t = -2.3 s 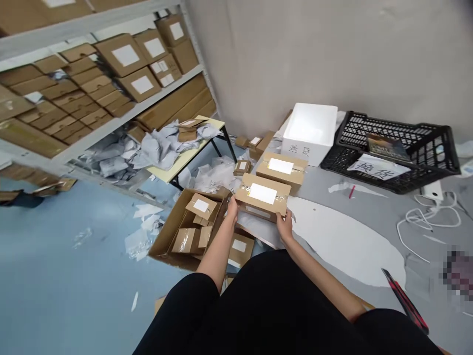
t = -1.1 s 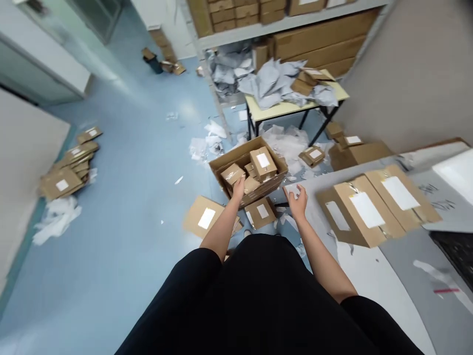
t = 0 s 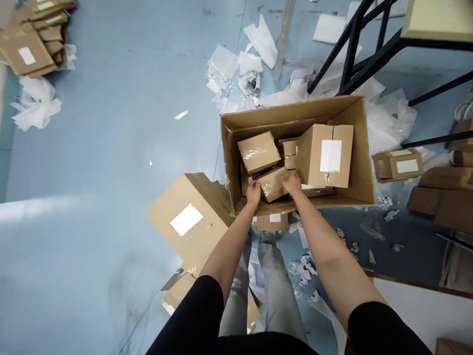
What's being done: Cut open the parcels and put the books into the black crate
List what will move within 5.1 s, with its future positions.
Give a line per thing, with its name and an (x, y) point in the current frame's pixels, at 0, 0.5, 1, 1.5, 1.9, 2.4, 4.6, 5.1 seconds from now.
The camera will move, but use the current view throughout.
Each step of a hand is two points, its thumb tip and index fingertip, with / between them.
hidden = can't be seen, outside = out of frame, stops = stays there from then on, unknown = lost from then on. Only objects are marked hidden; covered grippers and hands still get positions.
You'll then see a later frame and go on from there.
brown cardboard parcel with white label: (273, 183) (273, 184) (277, 191) hidden hidden outside outside outside
right hand: (281, 178)/(286, 173) (277, 182)/(285, 175) (287, 192)/(305, 177) unknown

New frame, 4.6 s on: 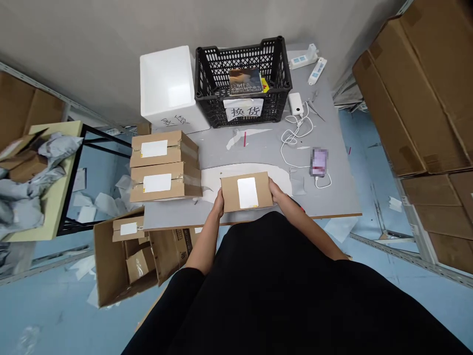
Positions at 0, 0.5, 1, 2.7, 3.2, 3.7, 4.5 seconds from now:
brown cardboard parcel with white label: (247, 192) (247, 194) (246, 189) (248, 181) (248, 185) (250, 186) (247, 182)
left hand: (223, 187)/(232, 191) (223, 185)/(228, 190) (221, 183)/(225, 187) (224, 177)/(228, 176) (226, 185)/(227, 180) unknown
right hand: (266, 175)/(259, 184) (266, 179)/(263, 185) (266, 178)/(263, 177) (268, 169)/(263, 173) (269, 180)/(267, 173) (272, 174)/(267, 180) (269, 186)/(265, 176)

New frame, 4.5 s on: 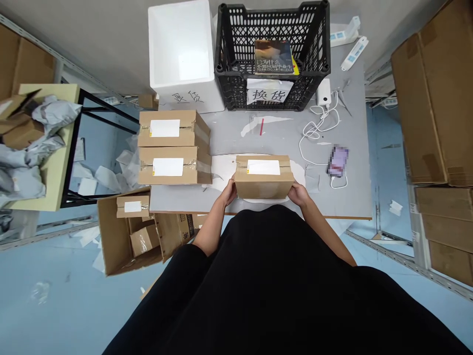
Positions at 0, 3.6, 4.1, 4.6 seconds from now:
left hand: (237, 181)/(243, 177) (261, 178)/(255, 168) (240, 178)/(247, 177) (240, 178)/(245, 179)

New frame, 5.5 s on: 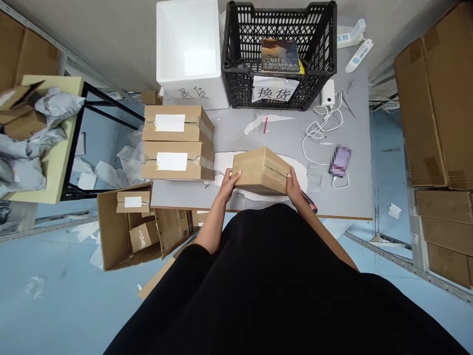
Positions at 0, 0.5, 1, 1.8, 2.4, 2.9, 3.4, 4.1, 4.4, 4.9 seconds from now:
brown cardboard parcel with white label: (262, 172) (261, 171) (267, 178) (272, 176) (264, 176) stops
red and black utility knife: (310, 202) (310, 202) (310, 202) (310, 202) (310, 202) (310, 202) (305, 191) (266, 176) (250, 177) (245, 177)
left hand: (241, 172)/(236, 173) (251, 176)/(241, 172) (243, 174)/(246, 174) (250, 176)/(251, 178) (256, 176)/(241, 171) (255, 180)/(241, 174) (251, 186)/(238, 170) (249, 187)/(238, 168) (246, 185)/(238, 167) (246, 184)/(234, 161)

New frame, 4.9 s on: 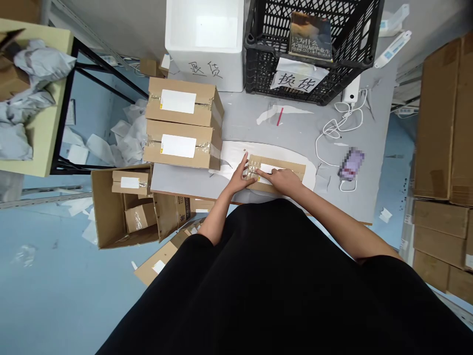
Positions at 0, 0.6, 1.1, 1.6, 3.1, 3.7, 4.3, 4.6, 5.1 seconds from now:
red and black utility knife: (269, 176) (269, 177) (272, 178) (275, 179) (267, 176) (270, 177) (288, 180) (301, 184) (317, 188)
left hand: (258, 179)/(247, 153) (257, 180)/(256, 158) stops
right hand: (273, 178)/(257, 167) (272, 180)/(257, 169) (277, 180)/(260, 171) (280, 181)/(264, 172) (270, 177)/(258, 172) (274, 179)/(260, 171) (293, 182)/(277, 175) (306, 186)/(288, 177) (323, 191)/(306, 181)

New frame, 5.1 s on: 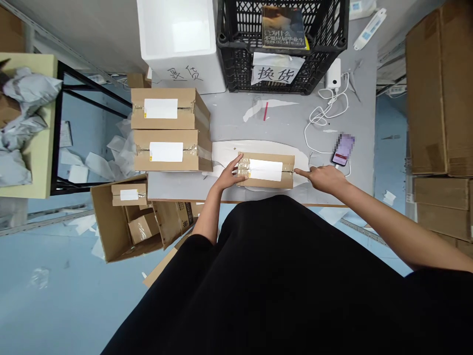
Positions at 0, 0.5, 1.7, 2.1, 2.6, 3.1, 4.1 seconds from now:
red and black utility knife: (303, 175) (306, 176) (314, 187) (313, 192) (312, 199) (310, 192) (301, 181)
left hand: (246, 178)/(243, 154) (246, 178)/(244, 154) (281, 192)/(280, 166) unknown
right hand: (314, 179)/(296, 171) (314, 181)/(298, 173) (307, 182)/(301, 171) (305, 189)/(300, 176) (305, 196)/(300, 184) (308, 185)/(307, 180) unknown

